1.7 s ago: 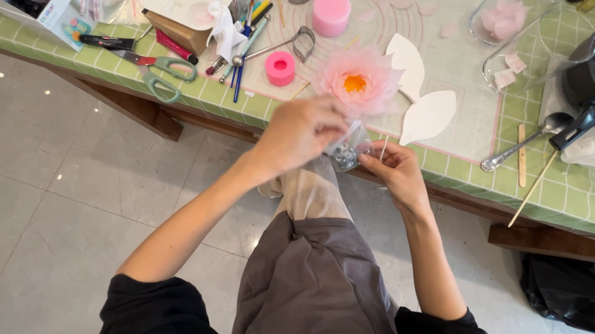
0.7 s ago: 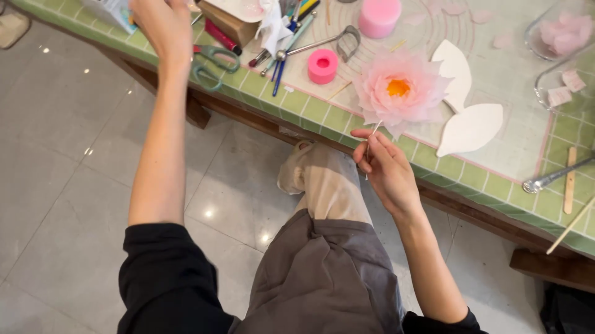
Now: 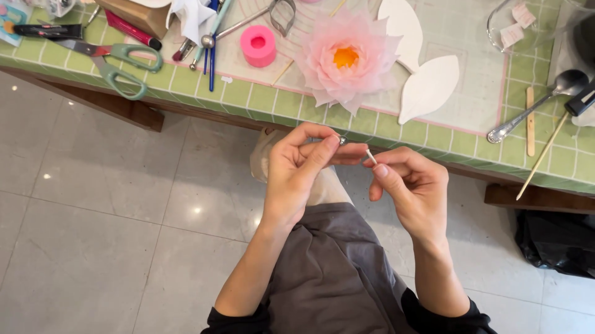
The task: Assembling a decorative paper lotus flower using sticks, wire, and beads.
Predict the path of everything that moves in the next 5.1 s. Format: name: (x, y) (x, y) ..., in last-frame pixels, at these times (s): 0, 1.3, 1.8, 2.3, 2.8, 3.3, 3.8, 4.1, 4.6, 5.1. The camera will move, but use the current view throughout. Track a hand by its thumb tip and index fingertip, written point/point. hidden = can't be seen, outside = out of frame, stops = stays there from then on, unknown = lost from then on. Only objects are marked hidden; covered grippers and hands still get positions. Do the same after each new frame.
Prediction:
white wick string: (372, 158) outside outside (553, 150) (494, 148) (503, 149) (507, 154) (497, 165) (493, 167) (491, 168)
small round metal wick tab: (341, 141) (396, 117) (398, 112) (489, 117) (475, 123) (486, 128) (477, 147) (486, 159) stops
left hand: (330, 141)/(338, 138) (387, 118)/(387, 116) (388, 110)/(389, 109) (476, 119)/(481, 116) (460, 132)/(466, 127) (471, 138)/(476, 130) (471, 148)/(467, 152) (477, 159)/(470, 163) stops
right hand: (379, 167)/(371, 164) outside outside (555, 154)/(551, 151) (490, 148)/(493, 149) (503, 148)/(504, 150) (531, 154)/(511, 156) (525, 165)/(502, 172) (515, 165)/(497, 173) (511, 168)/(493, 174)

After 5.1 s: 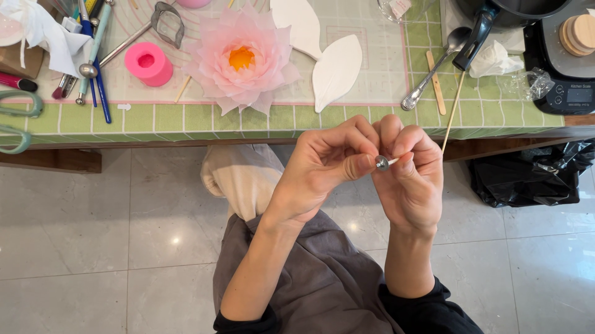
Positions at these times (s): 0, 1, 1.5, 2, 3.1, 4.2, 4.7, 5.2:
white wick string: (393, 161) hidden hidden hidden (370, 155) hidden hidden (336, 146)
small round metal wick tab: (381, 163) (383, 169) (390, 175) (381, 169) (357, 159) (344, 150) (341, 153) (367, 145)
left hand: (371, 164)/(372, 165) (370, 171)/(367, 176) (373, 176)/(372, 181) (365, 172)/(366, 172) (345, 159)/(346, 157) (336, 157)/(329, 150) (332, 164)/(323, 157) (313, 159)/(320, 117)
right hand: (407, 160)/(399, 166) (388, 168)/(387, 166) (387, 169)/(390, 171) (377, 163)/(383, 163) (357, 170)/(367, 146) (348, 155)/(350, 139) (345, 155)/(346, 143) (362, 149)/(361, 136)

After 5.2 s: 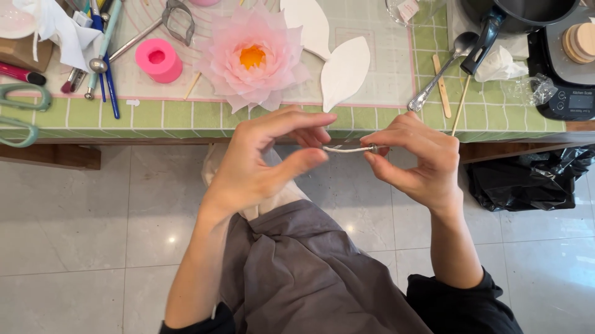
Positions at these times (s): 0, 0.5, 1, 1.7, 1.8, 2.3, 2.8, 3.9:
white wick string: (346, 149) (354, 144) (332, 147) (428, 121) (430, 102) (456, 7) outside outside
small round metal wick tab: (375, 148) (377, 145) (373, 145) (435, 125) (451, 110) outside hidden hidden
left hand: (324, 162)/(332, 120) (331, 145)/(338, 134) (335, 159)/(332, 129) (423, 123)/(424, 124) (440, 108)/(440, 110) outside (471, 1)/outside (465, 4)/outside
right hand: (369, 153)/(369, 139) (372, 151)/(373, 134) (370, 152)/(369, 134) (427, 134)/(443, 109) (443, 131)/(467, 99) (509, 109)/(502, 105) (502, 108)/(496, 103) (500, 106)/(494, 101)

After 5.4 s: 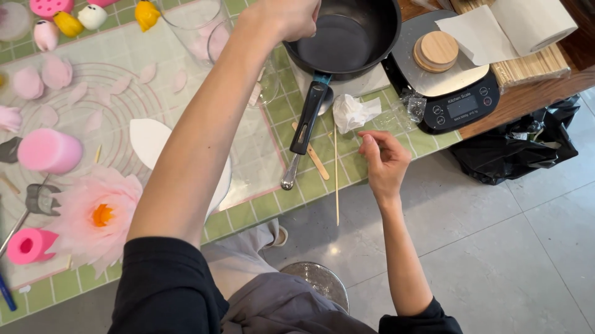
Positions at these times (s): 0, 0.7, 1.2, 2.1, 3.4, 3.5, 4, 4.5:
white wick string: hidden (195, 127) (250, 164) (213, 224) (199, 245) stops
small round metal wick tab: hidden (216, 126) (268, 165) (234, 215) (218, 234) stops
crumpled white tissue: (355, 112) (355, 112) (355, 112) (355, 112) (215, 166) (212, 169) (232, 157) (217, 166)
left hand: (305, 29)/(310, 22) (204, 126)/(201, 128) (260, 163)/(258, 163) (225, 219)/(225, 221) (211, 240)/(212, 240) stops
right hand: (367, 137)/(362, 133) (394, 142)/(371, 142) (333, 184)/(318, 182) (302, 178)/(298, 171) (202, 174)/(199, 169) (201, 178)/(197, 173) (219, 169)/(215, 166) (220, 170)/(198, 163)

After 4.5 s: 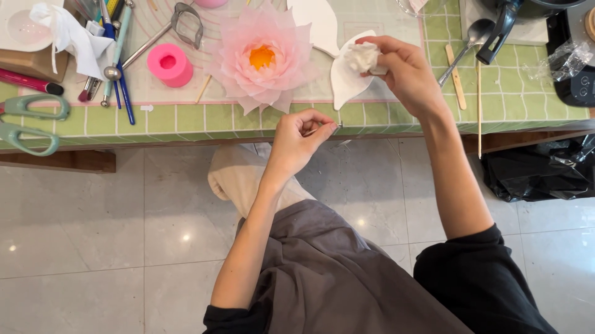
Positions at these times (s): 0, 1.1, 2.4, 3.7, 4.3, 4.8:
crumpled white tissue: (363, 58) (368, 43) (345, 66) (352, 84) (400, 41) (359, 72)
right hand: (377, 59)/(358, 43) (363, 52)/(366, 31) (344, 73)/(342, 60) (369, 87)/(356, 76) (392, 51)/(405, 25) (353, 87)/(348, 68)

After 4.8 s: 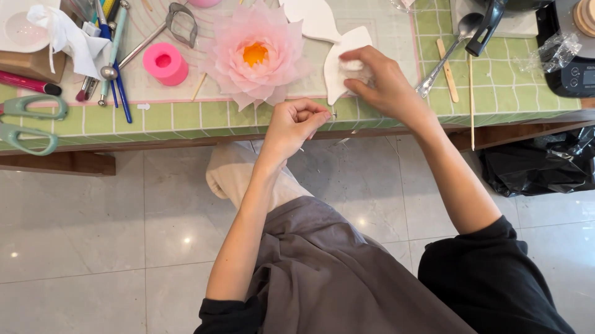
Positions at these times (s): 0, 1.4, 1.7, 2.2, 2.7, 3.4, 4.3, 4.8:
white wick string: (313, 121) (310, 124) (309, 125) (302, 130) (302, 135) (294, 142) (299, 189) (311, 190)
small round metal wick tab: (335, 115) (332, 115) (331, 119) (325, 121) (325, 128) (316, 133) (323, 175) (326, 185)
crumpled white tissue: (354, 65) (372, 48) (350, 116) (357, 77) (343, 49) (398, 50) (365, 100) (365, 100)
left hand: (327, 116)/(327, 117) (324, 115)/(325, 116) (324, 114)/(325, 116) (316, 123)/(317, 124) (315, 130)/(316, 130) (307, 137)/(309, 136) (313, 180)/(306, 178) (317, 188)/(311, 190)
right hand: (349, 80)/(343, 61) (357, 56)/(361, 42) (348, 100)/(340, 88) (342, 84)/(341, 73) (332, 63)/(334, 52) (406, 52)/(398, 36) (326, 195)/(330, 157) (330, 188)/(331, 167)

